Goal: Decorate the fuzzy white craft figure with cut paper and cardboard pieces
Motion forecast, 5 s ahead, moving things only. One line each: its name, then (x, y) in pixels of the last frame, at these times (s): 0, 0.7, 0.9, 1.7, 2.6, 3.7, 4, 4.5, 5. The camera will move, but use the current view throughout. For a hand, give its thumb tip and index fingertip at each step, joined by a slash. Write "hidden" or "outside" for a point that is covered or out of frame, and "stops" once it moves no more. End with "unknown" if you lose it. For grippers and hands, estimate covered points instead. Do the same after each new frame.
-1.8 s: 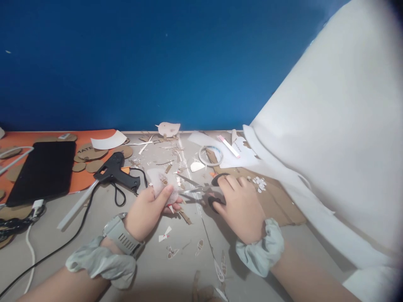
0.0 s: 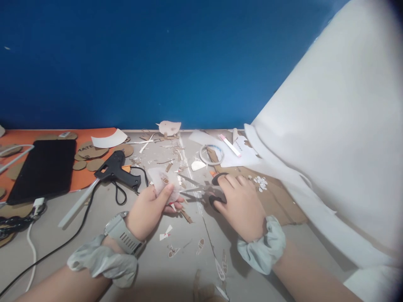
left hand: (175, 185)/(179, 193) (179, 184)/(180, 193) (180, 185)/(181, 196) (182, 189)/(182, 202) (179, 182)/(180, 195) (176, 185)/(182, 204) (178, 186)/(181, 203) (173, 183)/(176, 215) (171, 182)/(178, 211)

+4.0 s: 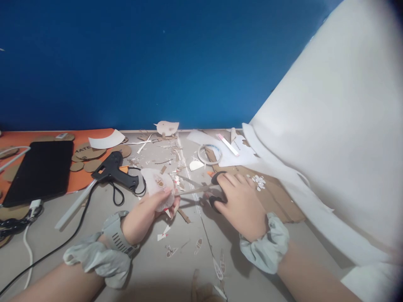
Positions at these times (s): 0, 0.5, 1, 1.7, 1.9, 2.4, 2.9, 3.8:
fuzzy white craft piece: (159, 186) (157, 185) (157, 185) (159, 186) (160, 187) (163, 181) stops
left hand: (174, 186)/(178, 203) (169, 183)/(172, 215) (168, 182)/(175, 211) (170, 185)/(177, 209) (171, 185)/(177, 210) (169, 181)/(163, 177) (165, 184)/(148, 172) (181, 197)/(179, 187)

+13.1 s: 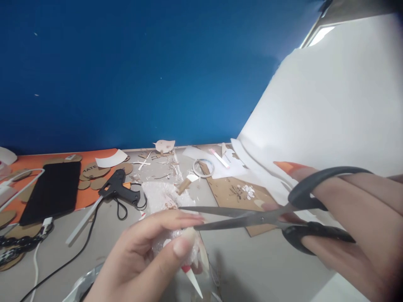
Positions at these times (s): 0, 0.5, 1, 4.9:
fuzzy white craft piece: hidden hidden (174, 215) (181, 224)

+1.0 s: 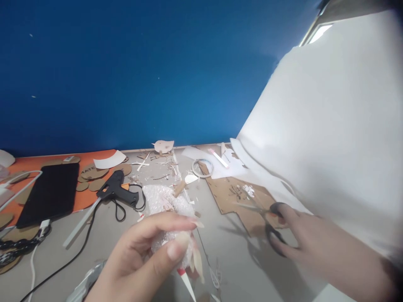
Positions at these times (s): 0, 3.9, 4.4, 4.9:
fuzzy white craft piece: (170, 218) (178, 226) stops
left hand: (183, 236)/(187, 227) (195, 248)/(204, 224) (198, 248)/(205, 225) (198, 250)/(205, 226)

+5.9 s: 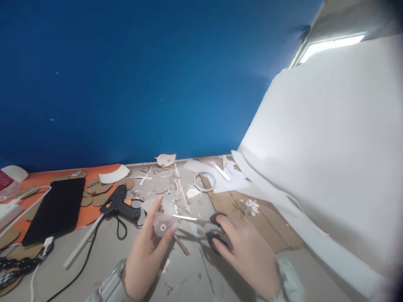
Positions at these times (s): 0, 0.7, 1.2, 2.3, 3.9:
black-handled scissors: (205, 224) (204, 220) (201, 222) (198, 217) hidden
fuzzy white craft piece: (161, 218) (165, 209) (162, 217) (159, 217) hidden
left hand: (173, 224)/(159, 198) (171, 211)/(154, 202) (176, 216)/(175, 228) (172, 214)/(172, 223) unknown
right hand: (219, 236)/(217, 226) (215, 226)/(213, 214) (216, 228)/(210, 214) (210, 224)/(209, 209) (112, 221)/(122, 206)

